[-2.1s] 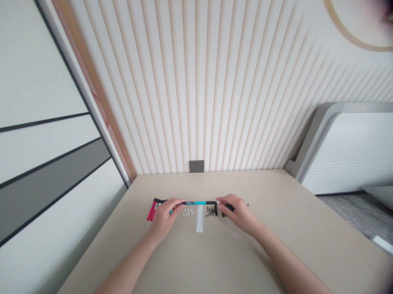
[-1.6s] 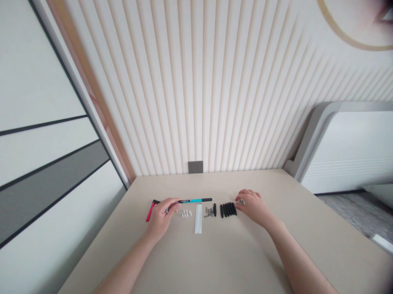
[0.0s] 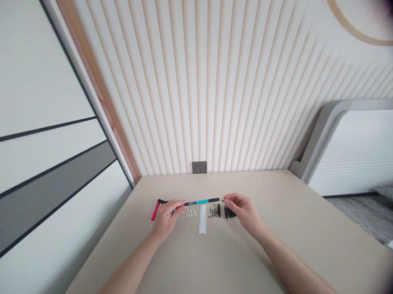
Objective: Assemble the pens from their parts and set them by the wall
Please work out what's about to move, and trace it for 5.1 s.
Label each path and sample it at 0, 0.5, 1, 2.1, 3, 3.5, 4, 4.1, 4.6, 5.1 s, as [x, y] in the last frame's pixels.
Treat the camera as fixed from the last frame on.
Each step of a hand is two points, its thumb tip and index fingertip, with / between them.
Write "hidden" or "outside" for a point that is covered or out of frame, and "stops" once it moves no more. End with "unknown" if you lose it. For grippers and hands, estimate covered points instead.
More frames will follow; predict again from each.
teal and black pen: [201, 202] [201, 204] [201, 206] [199, 206] [197, 208] [202, 215] [209, 225] [210, 226] stops
silver pen tip: [223, 199] [221, 203] hidden hidden hidden hidden [208, 254] [209, 256] stops
left hand: [184, 206]/[188, 203] [183, 206]/[188, 203] [184, 207]/[188, 204] [185, 204]/[186, 200] [197, 204]/[198, 196] [202, 209]/[205, 200] [211, 217]/[207, 199] [212, 219]/[209, 200] stops
right hand: [226, 199]/[224, 199] [223, 202]/[221, 207] [221, 207]/[219, 214] [218, 211]/[218, 220] [207, 221]/[202, 235] [203, 238]/[201, 258] [213, 221]/[213, 195] [213, 224]/[212, 196] [209, 240]/[212, 200] [209, 236]/[211, 200]

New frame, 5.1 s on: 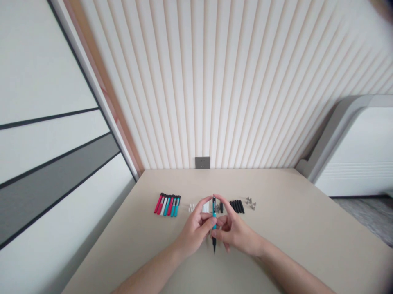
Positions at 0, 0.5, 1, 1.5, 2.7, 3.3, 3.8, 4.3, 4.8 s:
teal and black pen: [214, 224] [216, 221] [217, 222] [216, 222] [227, 187] [291, 179] [285, 174] stops
silver pen tip: [215, 252] [217, 248] [217, 249] [217, 250] hidden hidden hidden hidden [295, 185]
left hand: [217, 218]/[213, 198] [214, 217]/[214, 200] [215, 219]/[214, 203] [215, 220]/[214, 204] [209, 212]/[212, 207] [218, 231]/[224, 233] [216, 228]/[223, 230] [208, 218]/[215, 218] [176, 195]/[176, 196]
right hand: [212, 233]/[214, 196] [214, 230]/[217, 194] [214, 232]/[218, 195] [214, 233]/[218, 195] [230, 196]/[227, 193] [296, 183]/[295, 183] [289, 178]/[288, 178] [290, 179]/[291, 177] [267, 184]/[262, 177]

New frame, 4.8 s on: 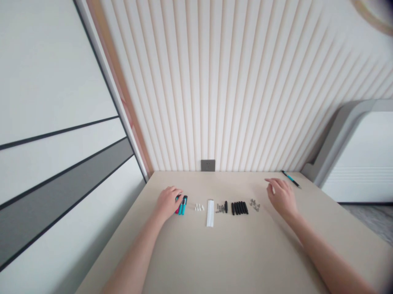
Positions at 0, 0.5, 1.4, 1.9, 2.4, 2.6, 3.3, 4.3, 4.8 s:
teal pen barrel: [184, 206] [184, 206] [184, 206] [184, 206] [185, 203] [192, 198] [211, 195] [214, 202] [211, 198]
left hand: [183, 194]/[184, 195] [188, 201]/[189, 199] [190, 202]/[192, 197] [189, 201]/[191, 200] [188, 195]/[189, 196] [188, 188]/[187, 190] [202, 195]/[201, 194] [208, 209]/[210, 207] [204, 203]/[205, 202]
right hand: [270, 185]/[265, 179] [220, 216]/[211, 212] [205, 212]/[201, 208] [205, 211]/[201, 208] [206, 210]/[204, 211] [212, 209]/[208, 209] [223, 203]/[217, 201] [224, 203]/[220, 200] [224, 203]/[222, 195]

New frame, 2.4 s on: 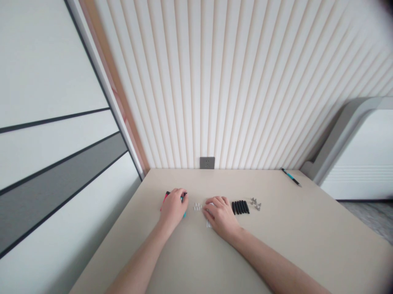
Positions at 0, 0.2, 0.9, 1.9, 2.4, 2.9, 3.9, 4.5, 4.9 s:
teal pen barrel: [184, 204] [192, 198] [212, 196] [215, 203] [213, 200] [210, 198] stops
white ink refill: hidden hidden hidden hidden hidden hidden [212, 233] [220, 202] [221, 201]
left hand: [186, 195]/[188, 195] [187, 188]/[186, 189] [202, 195]/[201, 194] [209, 209]/[210, 208] [204, 203]/[205, 202] [200, 202]/[201, 200] stops
right hand: [205, 210]/[204, 211] [212, 210]/[208, 209] [224, 204]/[218, 201] [225, 203]/[221, 200] [226, 203]/[223, 194] [216, 223]/[213, 226] [212, 238]/[212, 242] [225, 206]/[220, 207] [226, 203]/[221, 203]

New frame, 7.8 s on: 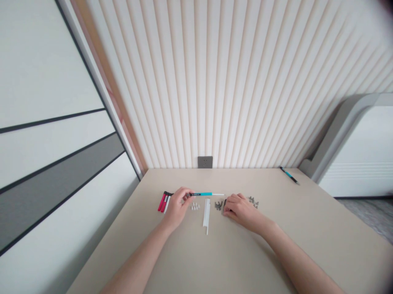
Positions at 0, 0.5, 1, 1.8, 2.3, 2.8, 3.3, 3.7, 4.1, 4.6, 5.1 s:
teal pen barrel: [201, 194] [200, 193] [202, 194] [206, 200] [202, 194] [202, 193] [200, 192] [202, 194] [205, 199] [207, 201] [207, 202]
small metal spring: hidden [227, 192] [226, 194] [222, 201] [221, 194] [220, 194] [219, 189] [221, 194] hidden hidden hidden
black pen grip: hidden [230, 207] [230, 207] [230, 207] [231, 201] [233, 196] [234, 191] [232, 194] [226, 198] stops
left hand: [193, 197]/[194, 196] [192, 195]/[193, 194] [193, 196]/[194, 195] [197, 201]/[198, 200] [194, 197]/[195, 196] [194, 197]/[194, 196] [192, 195]/[193, 194] [193, 197]/[194, 195] [197, 201]/[198, 200] [200, 203]/[201, 202] [199, 204]/[200, 204]
right hand: [223, 212]/[226, 215] [232, 193]/[227, 192] [231, 196]/[225, 195] [229, 197]/[223, 190] [229, 205]/[224, 206] [227, 207]/[224, 210] [234, 194]/[230, 193] [232, 196]/[228, 194] [227, 200]/[223, 198] [225, 202]/[223, 195] [224, 203]/[222, 199]

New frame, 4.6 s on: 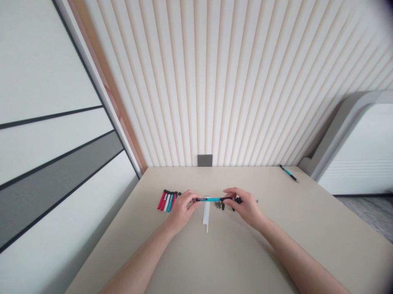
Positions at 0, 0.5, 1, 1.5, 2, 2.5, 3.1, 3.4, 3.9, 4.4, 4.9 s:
silver pen tip: hidden hidden hidden hidden hidden hidden hidden hidden hidden [243, 193] [232, 197]
right hand: [225, 200]/[224, 193] [224, 202]/[222, 198] [226, 199]/[223, 200] [229, 194]/[230, 209] [229, 195]/[227, 205] [227, 199]/[225, 199] [229, 195]/[229, 206] [256, 186]/[254, 189] [250, 196]/[249, 197] [245, 193]/[243, 195] [235, 198]/[233, 199]

